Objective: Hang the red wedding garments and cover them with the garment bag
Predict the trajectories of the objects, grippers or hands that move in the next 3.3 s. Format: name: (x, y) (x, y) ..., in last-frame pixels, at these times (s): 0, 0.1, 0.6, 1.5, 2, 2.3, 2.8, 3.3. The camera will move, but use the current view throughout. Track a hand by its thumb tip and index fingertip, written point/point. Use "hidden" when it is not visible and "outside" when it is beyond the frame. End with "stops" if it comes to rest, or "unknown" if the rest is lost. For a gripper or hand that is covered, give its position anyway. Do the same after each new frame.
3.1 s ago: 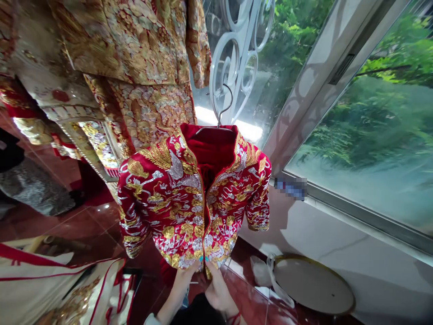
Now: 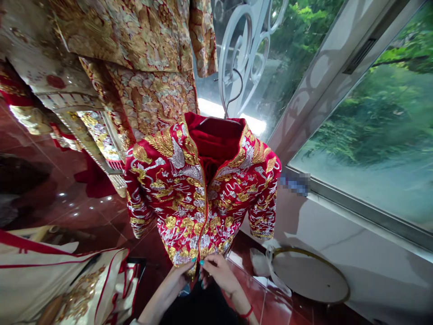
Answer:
left hand: (195, 263)/(198, 267) (195, 264)/(197, 268) (193, 263)/(196, 261) (193, 258)/(198, 256) (194, 249)/(197, 246) (200, 243)/(201, 244) (200, 226)/(203, 224) (201, 219)/(202, 218)
right hand: (199, 260)/(201, 272) (199, 260)/(201, 271) (195, 255)/(199, 265) (194, 259)/(199, 268) (196, 244)/(201, 253) (203, 227)/(208, 236) (199, 221)/(200, 231) (206, 162)/(203, 175)

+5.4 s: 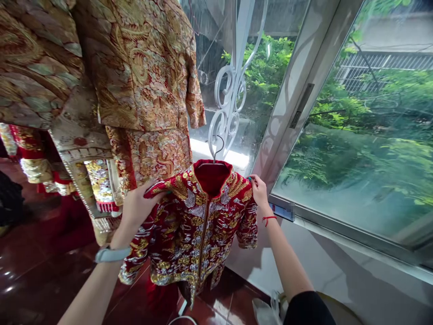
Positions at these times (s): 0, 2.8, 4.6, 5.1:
left hand: (166, 190)/(159, 184) (131, 249)/(108, 237) unknown
right hand: (250, 178)/(246, 179) (253, 211)/(264, 196) unknown

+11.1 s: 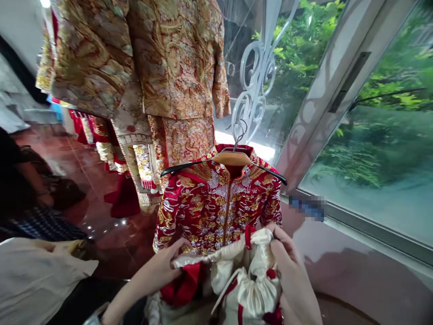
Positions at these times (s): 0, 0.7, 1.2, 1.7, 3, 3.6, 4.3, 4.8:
wooden hanger with black arms: (231, 159) (231, 159) (231, 159) (231, 159) (242, 159) (239, 161) (232, 159) (235, 160)
cream drawstring skirt with red trim: (230, 284) (230, 246) (230, 257) (227, 247) (228, 234) (227, 236) (227, 228) (231, 233)
right hand: (264, 239)/(267, 246) (252, 215)/(257, 224) (266, 213)/(270, 220) (259, 175)/(260, 164) (274, 160)/(268, 161) (267, 165)/(260, 167) (260, 162)/(253, 162) (271, 224)/(274, 194)

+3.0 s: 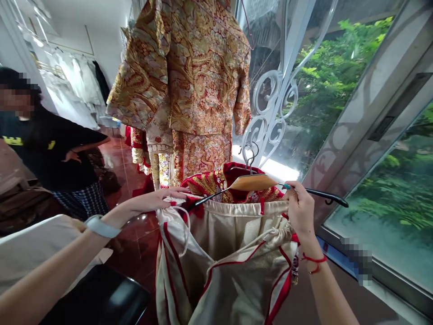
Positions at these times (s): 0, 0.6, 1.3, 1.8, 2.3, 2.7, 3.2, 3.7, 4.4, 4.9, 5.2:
wooden hanger with black arms: (252, 183) (247, 185) (242, 181) (247, 181) (247, 180) (240, 181) (242, 179) (245, 181) (247, 180) stops
cream drawstring skirt with red trim: (223, 266) (220, 270) (224, 258) (228, 265) (219, 260) (230, 258) (244, 257) (231, 258) (223, 246) (236, 252) (233, 255)
left hand: (178, 206)/(192, 200) (208, 188)/(217, 187) (209, 183)/(214, 180) (217, 188)/(221, 183) (217, 192)/(223, 187) (211, 188)/(217, 184) (211, 186)/(218, 183) (209, 192)/(218, 185) (238, 176)/(236, 178) (242, 179)/(231, 187) (251, 186)/(240, 189)
right hand: (289, 190)/(282, 189) (279, 196)/(272, 195) (273, 189)/(265, 188) (278, 268)/(287, 231) (277, 299)/(276, 306) (330, 242)/(316, 231) (369, 219)/(342, 211) (362, 204)/(338, 198) (325, 203)/(312, 202) (359, 198)/(341, 196) (325, 204)/(312, 200)

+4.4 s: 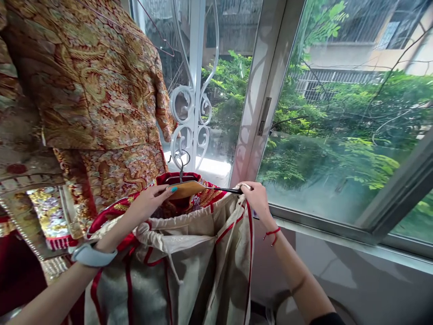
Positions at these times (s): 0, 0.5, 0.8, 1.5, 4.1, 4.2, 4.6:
wooden hanger with black arms: (186, 190) (189, 190) (187, 189) (189, 188) (177, 193) stops
cream drawstring skirt with red trim: (176, 269) (189, 265) (188, 270) (185, 267) (148, 297) (150, 295) (156, 295)
left hand: (175, 190)/(175, 191) (179, 191)/(170, 203) (190, 194)/(180, 201) (195, 190)/(191, 188) unknown
right hand: (245, 187)/(238, 189) (257, 177)/(250, 179) (244, 188)/(237, 188) (257, 171)/(249, 169) (206, 197)/(194, 189) (208, 195)/(194, 189) (204, 195)/(194, 183)

